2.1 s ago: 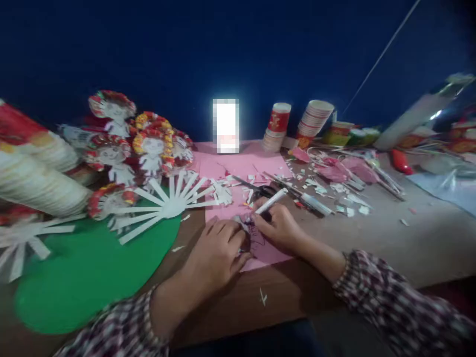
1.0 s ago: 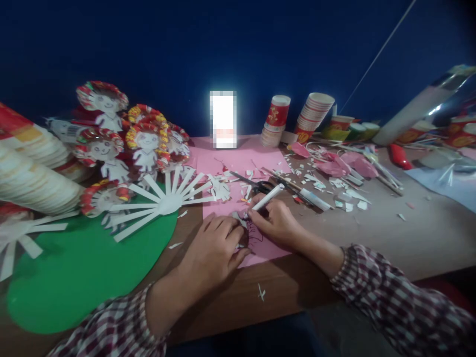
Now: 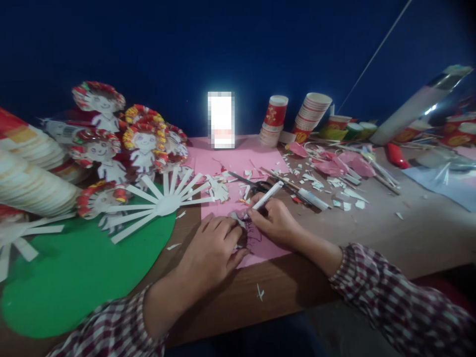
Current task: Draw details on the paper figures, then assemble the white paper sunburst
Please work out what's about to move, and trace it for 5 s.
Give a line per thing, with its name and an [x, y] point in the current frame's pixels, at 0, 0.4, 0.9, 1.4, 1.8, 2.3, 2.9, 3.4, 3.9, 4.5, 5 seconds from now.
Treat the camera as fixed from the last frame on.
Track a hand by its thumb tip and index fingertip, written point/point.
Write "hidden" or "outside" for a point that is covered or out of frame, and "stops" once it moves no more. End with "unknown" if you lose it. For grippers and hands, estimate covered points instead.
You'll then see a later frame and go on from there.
right hand: [252, 211]/[250, 213] [251, 213]/[250, 214] [252, 212]/[251, 213] [250, 213]/[252, 214] [251, 213]/[251, 215] [251, 214]/[251, 214] [251, 215]/[251, 217] [251, 215]/[251, 218] [251, 216]/[252, 219] [251, 219]/[252, 222] [250, 220]/[251, 223]

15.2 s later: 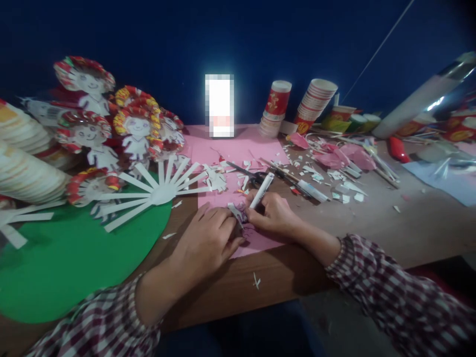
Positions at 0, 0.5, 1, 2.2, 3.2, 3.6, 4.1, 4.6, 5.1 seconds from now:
white marker pen: [260, 191] [265, 188] [269, 185] [287, 179] [280, 196] [274, 202] [273, 206] stops
left hand: [241, 238]/[237, 226] [241, 238]/[237, 228] [240, 237]/[236, 226] [196, 273]/[206, 257] [242, 278]/[245, 263] [246, 246]/[241, 232] [246, 244]/[241, 231] stops
right hand: [247, 211]/[249, 214] [249, 206]/[251, 208] [252, 198]/[252, 199] [264, 183]/[258, 183] [256, 204]/[254, 201] [252, 210]/[250, 209] [252, 210]/[250, 210] stops

